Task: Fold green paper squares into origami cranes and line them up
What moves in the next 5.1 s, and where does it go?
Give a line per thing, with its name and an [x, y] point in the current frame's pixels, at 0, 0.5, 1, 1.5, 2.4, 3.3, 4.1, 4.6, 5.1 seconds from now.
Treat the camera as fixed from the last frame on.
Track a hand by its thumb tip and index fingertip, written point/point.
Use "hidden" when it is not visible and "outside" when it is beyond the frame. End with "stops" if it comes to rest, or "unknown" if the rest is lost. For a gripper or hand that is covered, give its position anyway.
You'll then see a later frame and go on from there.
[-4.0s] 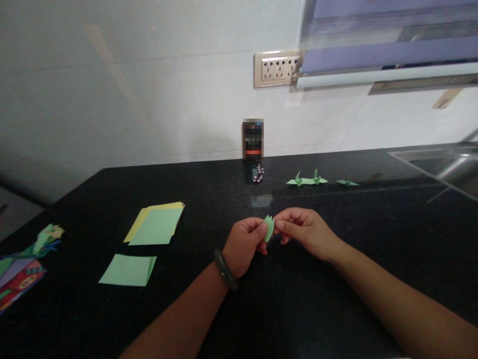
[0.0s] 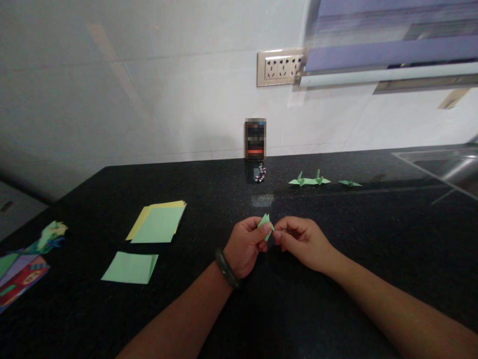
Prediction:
green origami crane: [266, 225] [266, 225] [270, 224] [273, 222] [273, 222] [275, 222] [272, 222] [270, 223] [274, 229]
left hand: [276, 224]/[271, 231] [274, 225]/[272, 232] [277, 227]/[272, 217] [274, 223]/[270, 220] [269, 217]/[268, 230] [276, 226]/[276, 222] [267, 218]/[271, 222] [266, 225]/[268, 220] [273, 236]/[275, 240]
right hand: [274, 233]/[275, 240] [275, 232]/[279, 244] [276, 226]/[280, 236] [279, 217]/[280, 228] [279, 219]/[280, 227] [276, 226]/[278, 235] [278, 225]/[278, 235] [280, 228]/[278, 236] [280, 232]/[278, 239]

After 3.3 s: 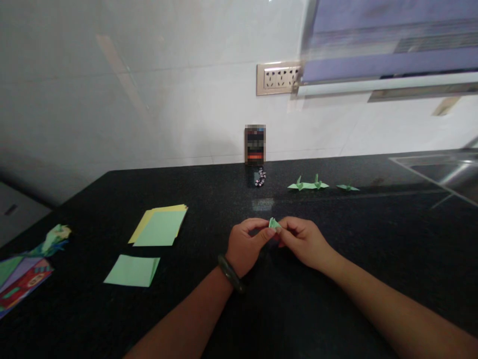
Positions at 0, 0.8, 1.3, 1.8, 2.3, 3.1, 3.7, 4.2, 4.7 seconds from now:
green origami crane: [274, 225] [271, 226] [270, 227] [274, 233] [275, 235] [273, 238] [272, 224] [274, 226] [275, 228]
left hand: [275, 230]/[275, 225] [266, 222]/[271, 226] [266, 228]/[267, 224] [272, 240]/[275, 244] [274, 238]/[273, 244] [276, 239]/[271, 248] [271, 229]/[272, 235] [268, 231]/[269, 241] [269, 234]/[271, 242]

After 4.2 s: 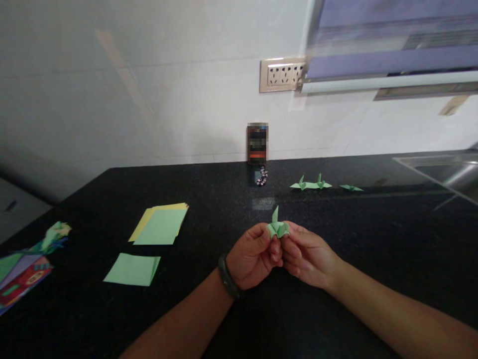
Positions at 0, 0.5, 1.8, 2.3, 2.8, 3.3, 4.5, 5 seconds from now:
green origami crane: [278, 226] [278, 229] [278, 222] [280, 225] [276, 214] [273, 219] hidden hidden
left hand: [272, 231]/[273, 241] [273, 234]/[274, 243] [266, 223]/[266, 237] [266, 223]/[260, 240] [263, 217]/[262, 226] [264, 221]/[259, 226] unknown
right hand: [284, 229]/[285, 237] [286, 230]/[286, 239] [290, 222]/[292, 233] [296, 223]/[304, 237] [290, 212]/[300, 222] [285, 215]/[294, 222] unknown

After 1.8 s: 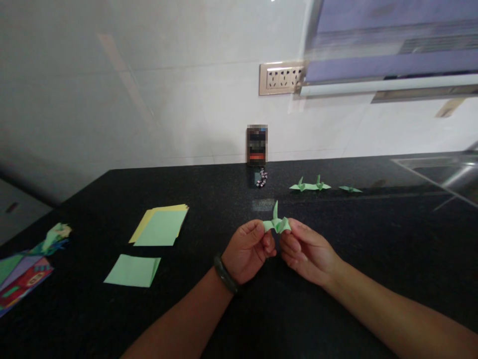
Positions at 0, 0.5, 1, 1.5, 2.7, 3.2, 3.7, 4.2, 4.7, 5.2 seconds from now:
green origami crane: [277, 223] [279, 226] [275, 216] [272, 221] hidden hidden [328, 195] stops
left hand: [265, 224]/[265, 238] [265, 224]/[259, 241] [262, 218]/[262, 227] [263, 223]/[258, 227] unknown
right hand: [289, 224]/[290, 234] [295, 224]/[303, 238] [289, 213]/[298, 224] [284, 216]/[293, 223] unknown

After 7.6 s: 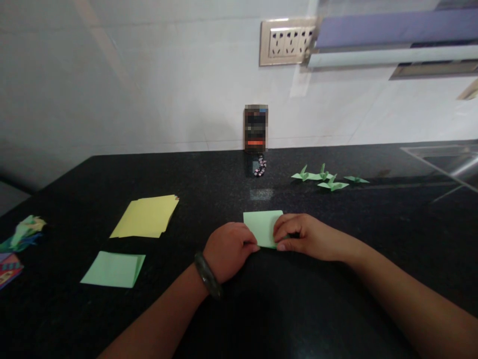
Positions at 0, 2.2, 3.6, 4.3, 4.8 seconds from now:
green paper square: [264, 228] [267, 214] [282, 198] [283, 199] [263, 235]
green paper square: hidden [267, 247] [249, 240] [196, 213] [131, 221]
left hand: [258, 246]/[256, 250] [251, 233]/[251, 238] [246, 241]/[234, 223] [190, 204]/[183, 194] [182, 210]/[175, 197]
right hand: [277, 247]/[277, 250] [282, 243]/[282, 240] [296, 207]/[296, 211] [296, 208]/[294, 211] [281, 245]/[273, 244]

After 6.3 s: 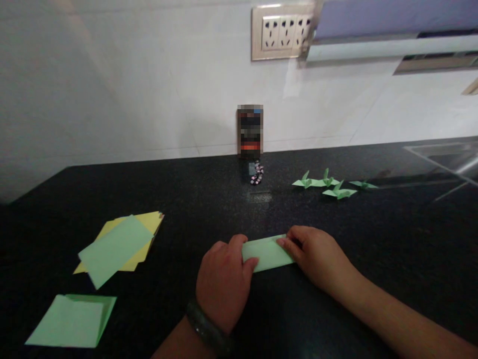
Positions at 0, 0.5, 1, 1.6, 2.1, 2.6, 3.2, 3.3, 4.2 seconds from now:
green paper square: [268, 253] [266, 254] [268, 255] [268, 255] [272, 262] [275, 267] [275, 268] [274, 265] [268, 254]
left hand: [252, 257]/[248, 243] [247, 255]/[244, 243] [249, 253]/[244, 243] [248, 251]/[245, 242] [255, 256]/[247, 240] [267, 279]/[256, 236] [271, 262]/[267, 255] [267, 257]/[262, 255] [261, 248]/[254, 250]
right hand: [283, 239]/[292, 251] [283, 241]/[294, 255] [289, 246]/[297, 258] [280, 250]/[284, 240] [282, 262]/[284, 254] [285, 265]/[281, 259] [281, 261]/[284, 264] [279, 254]/[284, 253] [280, 242]/[286, 252]

